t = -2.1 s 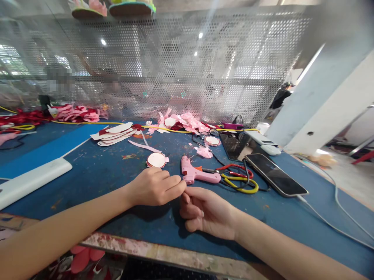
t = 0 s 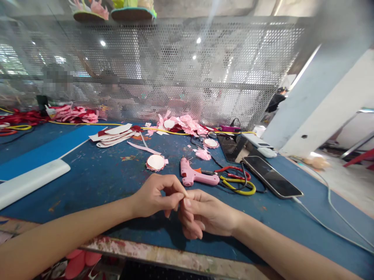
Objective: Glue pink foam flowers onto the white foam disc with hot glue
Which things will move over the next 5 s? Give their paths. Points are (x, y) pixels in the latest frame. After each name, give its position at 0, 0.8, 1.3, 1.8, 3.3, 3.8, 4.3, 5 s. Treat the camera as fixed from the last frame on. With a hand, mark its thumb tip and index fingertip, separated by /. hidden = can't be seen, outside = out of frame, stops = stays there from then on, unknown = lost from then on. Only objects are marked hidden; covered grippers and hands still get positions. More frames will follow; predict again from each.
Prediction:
pink hot glue gun: (194, 175) (194, 175) (194, 175) (194, 175) (190, 167) stops
left hand: (182, 196)/(186, 199) (172, 166)/(168, 176) (185, 184)/(182, 184) (184, 181)/(185, 186) (200, 265)/(207, 210) (180, 202)/(188, 191) (175, 184)/(177, 195) (184, 212)/(188, 185)
right hand: (184, 199)/(190, 217) (185, 182)/(187, 188) (188, 180)/(199, 194) (199, 170)/(210, 198) (186, 172)/(190, 166) stops

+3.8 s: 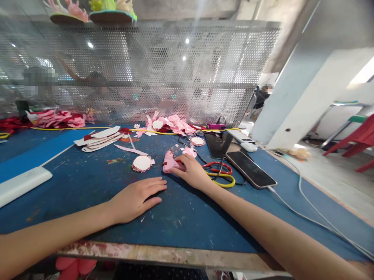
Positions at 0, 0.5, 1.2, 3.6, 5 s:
pink hot glue gun: (172, 165) (171, 164) (171, 164) hidden (162, 159)
left hand: (161, 199)/(170, 188) (158, 183)/(160, 193) (165, 208)/(170, 182) (176, 136)/(209, 146) (189, 153)/(202, 167)

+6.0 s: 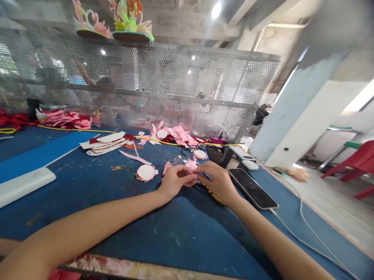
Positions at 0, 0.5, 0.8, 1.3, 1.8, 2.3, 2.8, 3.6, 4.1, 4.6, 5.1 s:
left hand: (198, 175)/(193, 175) (201, 176)/(194, 178) (200, 177)/(193, 179) (185, 171)/(179, 174) (175, 178)/(169, 181) (174, 178)/(169, 181) (175, 177)/(171, 177) (174, 175)/(171, 179) (176, 177)/(171, 180) (175, 178)/(171, 181) (172, 169)/(176, 174)
right hand: (195, 173)/(193, 173) (196, 175)/(196, 176) (193, 177)/(196, 177) (179, 173)/(182, 172) (169, 178)/(174, 178) (169, 178)/(173, 178) (171, 175)/(174, 177) (171, 175)/(175, 177) (171, 175)/(175, 177) (171, 175)/(173, 180) (190, 161)/(181, 178)

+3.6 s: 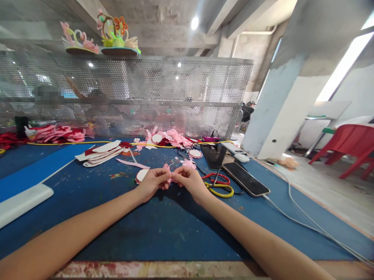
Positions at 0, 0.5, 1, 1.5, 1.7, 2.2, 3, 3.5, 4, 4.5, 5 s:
left hand: (172, 175)/(170, 179) (174, 176)/(170, 180) (173, 176)/(170, 180) (170, 169)/(174, 173) (171, 177)/(168, 182) (162, 163)/(163, 182) (173, 174)/(170, 179) (176, 184)/(168, 197) (188, 201)/(171, 214) (180, 187)/(194, 189) (154, 167)/(156, 152)
right hand: (170, 174)/(174, 177) (169, 175)/(173, 177) (169, 174)/(172, 179) (185, 159)/(179, 177) (188, 159)/(178, 177) (189, 159)/(178, 178) (189, 159)/(178, 177) (180, 165)/(170, 180) (166, 185)/(158, 187) (192, 158)/(167, 169) (205, 155)/(181, 153)

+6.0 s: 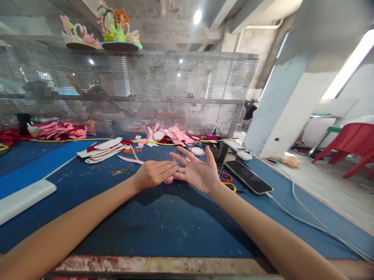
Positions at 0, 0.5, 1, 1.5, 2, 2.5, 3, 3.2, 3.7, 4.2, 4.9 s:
pink hot glue gun: (170, 179) (174, 174) (173, 169) stops
left hand: (171, 174)/(178, 172) (174, 185)/(161, 187) (190, 208)/(181, 185) (208, 257)/(214, 219) (212, 263)/(202, 208) (196, 216)/(182, 185) (206, 222)/(201, 192) (217, 235)/(202, 193) outside/(289, 249) (265, 242)/(262, 232) (270, 234)/(249, 201)
right hand: (205, 145)/(176, 148) (179, 173)/(183, 170) (187, 166)/(188, 168) (186, 165)/(187, 167) (187, 166)/(188, 168) (188, 166)/(188, 168) (225, 179)/(231, 184) (229, 167)/(231, 172) (225, 170)/(226, 174) (233, 167)/(233, 174) (238, 164)/(239, 171)

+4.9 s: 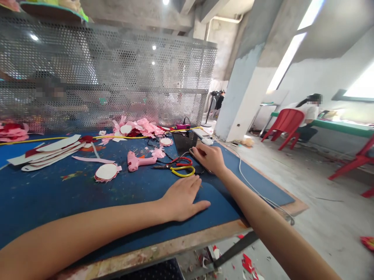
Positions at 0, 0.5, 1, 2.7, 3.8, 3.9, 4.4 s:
left hand: (212, 204)/(202, 179) (220, 203)/(222, 194) (241, 255)/(237, 203) (193, 272)/outside (148, 177)/(150, 177) (152, 184)/(156, 175) (153, 195)/(160, 179)
right hand: (195, 148)/(197, 154) (195, 146)/(197, 151) (194, 147)/(196, 152) (193, 148)/(197, 155) (187, 150)/(191, 156) stops

